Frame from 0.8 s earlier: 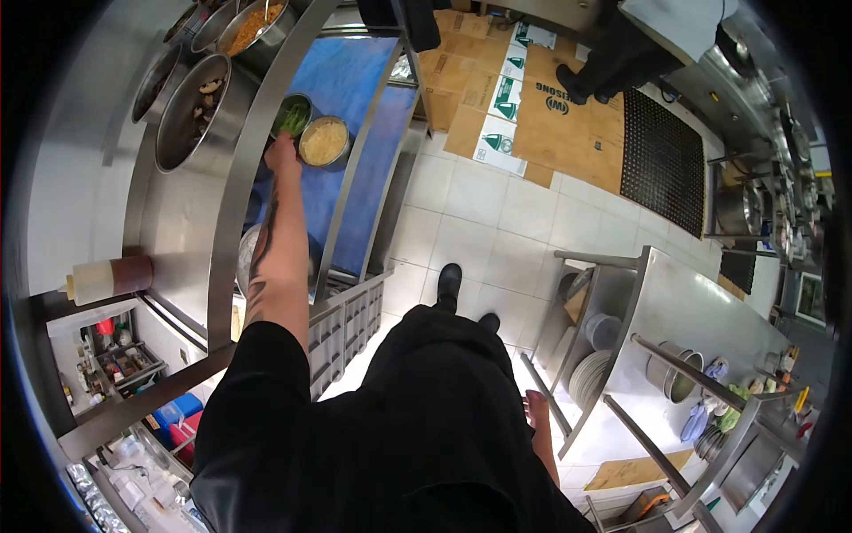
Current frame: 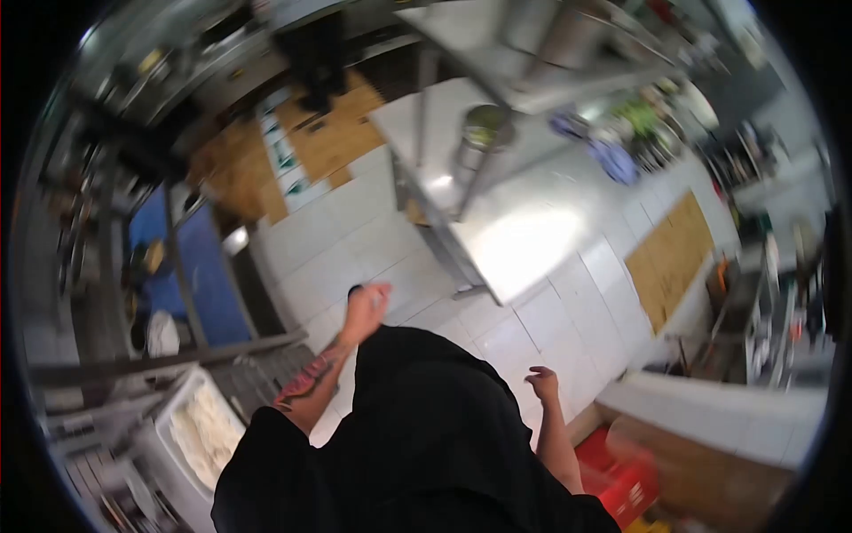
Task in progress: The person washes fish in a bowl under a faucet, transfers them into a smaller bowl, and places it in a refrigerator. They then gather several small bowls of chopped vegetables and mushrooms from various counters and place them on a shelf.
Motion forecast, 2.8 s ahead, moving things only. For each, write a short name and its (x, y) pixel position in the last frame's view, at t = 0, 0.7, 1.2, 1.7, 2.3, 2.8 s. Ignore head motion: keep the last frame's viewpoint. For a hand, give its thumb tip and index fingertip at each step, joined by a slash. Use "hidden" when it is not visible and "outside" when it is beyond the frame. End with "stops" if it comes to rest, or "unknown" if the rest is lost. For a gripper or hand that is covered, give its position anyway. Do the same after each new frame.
small steel pot of chopped pale green vegetables: (485, 133) (485, 133) (468, 144) (563, 194) (566, 193) (583, 167)
left hand: (385, 292)/(387, 287) (523, 197)/(514, 179) (461, 153)/(439, 144) (547, 217)/(534, 206) (561, 208)/(553, 179) (587, 190)/(568, 174)
right hand: (528, 376)/(531, 367) (576, 368)/(577, 365) (600, 345)/(598, 346) (595, 190)/(589, 182) (589, 197)/(579, 178) (647, 197)/(639, 188)

